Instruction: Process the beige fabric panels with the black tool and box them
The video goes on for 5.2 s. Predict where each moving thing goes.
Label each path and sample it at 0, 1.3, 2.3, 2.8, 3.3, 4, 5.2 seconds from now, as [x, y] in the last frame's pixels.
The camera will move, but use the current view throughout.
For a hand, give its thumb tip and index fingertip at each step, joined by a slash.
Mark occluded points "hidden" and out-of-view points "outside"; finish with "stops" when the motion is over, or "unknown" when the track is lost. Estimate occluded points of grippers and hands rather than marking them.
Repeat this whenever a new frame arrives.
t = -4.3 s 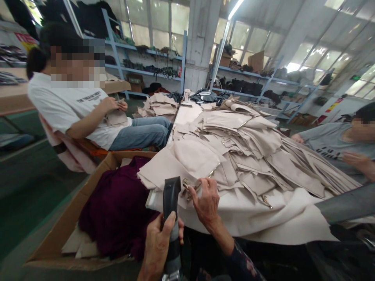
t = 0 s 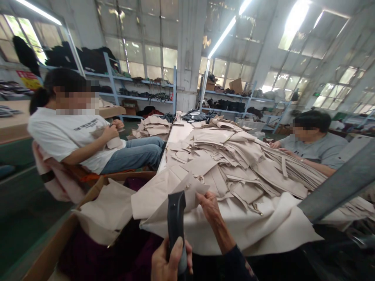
black handheld thread trimmer: [176, 225] [181, 209] [166, 216] [157, 220] [170, 233] [153, 235] [186, 240]
beige fabric panel with zipper: [164, 195] [164, 206] [169, 200] [164, 207] [167, 225] [175, 228] [156, 255]
left hand: [182, 236]/[187, 248] [186, 202]/[188, 213] [171, 210]/[174, 220] [164, 224]/[168, 234] [177, 232]/[180, 245] [163, 245]/[166, 252] [190, 240]/[194, 257]
right hand: [196, 193]/[193, 191] [202, 197]/[199, 199] [206, 195]/[206, 187] [178, 203]/[184, 202] [208, 228]/[210, 217] [204, 221]/[199, 208] [199, 227]/[193, 214]

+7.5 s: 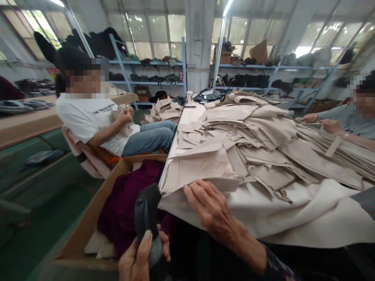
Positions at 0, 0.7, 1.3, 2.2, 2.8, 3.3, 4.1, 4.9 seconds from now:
black handheld thread trimmer: [148, 221] [157, 228] [168, 218] [175, 191] [165, 189] [181, 197] [171, 200] [182, 197]
beige fabric panel with zipper: [200, 170] [203, 180] [203, 182] [198, 188] [203, 206] [202, 206] [207, 210] [211, 213]
left hand: [154, 230]/[162, 234] [165, 237]/[171, 249] [177, 214]/[180, 227] [182, 185]/[185, 199] [172, 189]/[177, 200] [185, 199]/[191, 213] [173, 204]/[179, 218] [182, 205]/[188, 220]
right hand: [195, 202]/[185, 192] [189, 200]/[184, 197] [192, 203]/[186, 202] [197, 159]/[193, 160] [207, 166]/[212, 167] [207, 170]/[209, 176] unknown

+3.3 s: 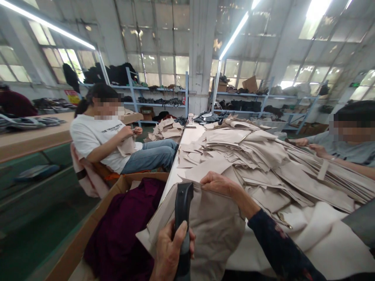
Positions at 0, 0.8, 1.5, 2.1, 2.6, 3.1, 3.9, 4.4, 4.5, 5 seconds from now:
black handheld thread trimmer: [183, 216] [173, 219] [184, 215] [173, 214] [161, 229] [149, 245] [155, 246] [137, 259] [145, 257] [162, 242]
beige fabric panel with zipper: [202, 226] [206, 230] [211, 234] [225, 237] [238, 210] [209, 188] [206, 196] stops
left hand: [187, 218]/[191, 233] [176, 222]/[180, 238] [184, 224]/[188, 240] [178, 226]/[181, 235] unknown

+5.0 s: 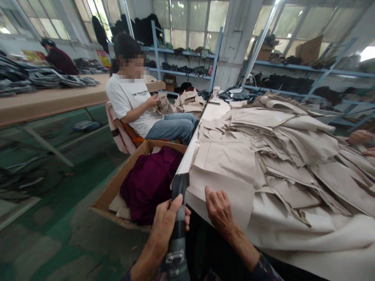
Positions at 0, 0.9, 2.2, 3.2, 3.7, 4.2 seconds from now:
black handheld thread trimmer: [179, 203] [178, 207] [177, 192] [197, 201] [208, 206] [242, 218]
left hand: [183, 197]/[186, 209] [184, 202]/[187, 217] [181, 189]/[184, 198] unknown
right hand: [211, 199]/[204, 188] [199, 179]/[202, 170] [204, 170]/[202, 175] [248, 194]/[244, 191] [246, 193]/[243, 192] [250, 194]/[246, 191]

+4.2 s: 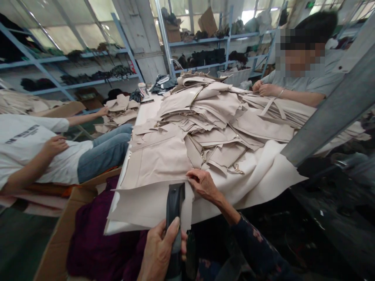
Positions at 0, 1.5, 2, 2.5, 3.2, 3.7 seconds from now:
black handheld thread trimmer: [175, 217] hidden hidden outside [97, 250] [95, 255]
beige fabric panel with zipper: [154, 178] [156, 179] [148, 172] [140, 173] [147, 177] [148, 178]
right hand: [190, 179]/[186, 179] [179, 182]/[177, 177] [160, 168]/[159, 172] [151, 207]/[137, 206] [152, 211]/[139, 207] [153, 211]/[141, 207]

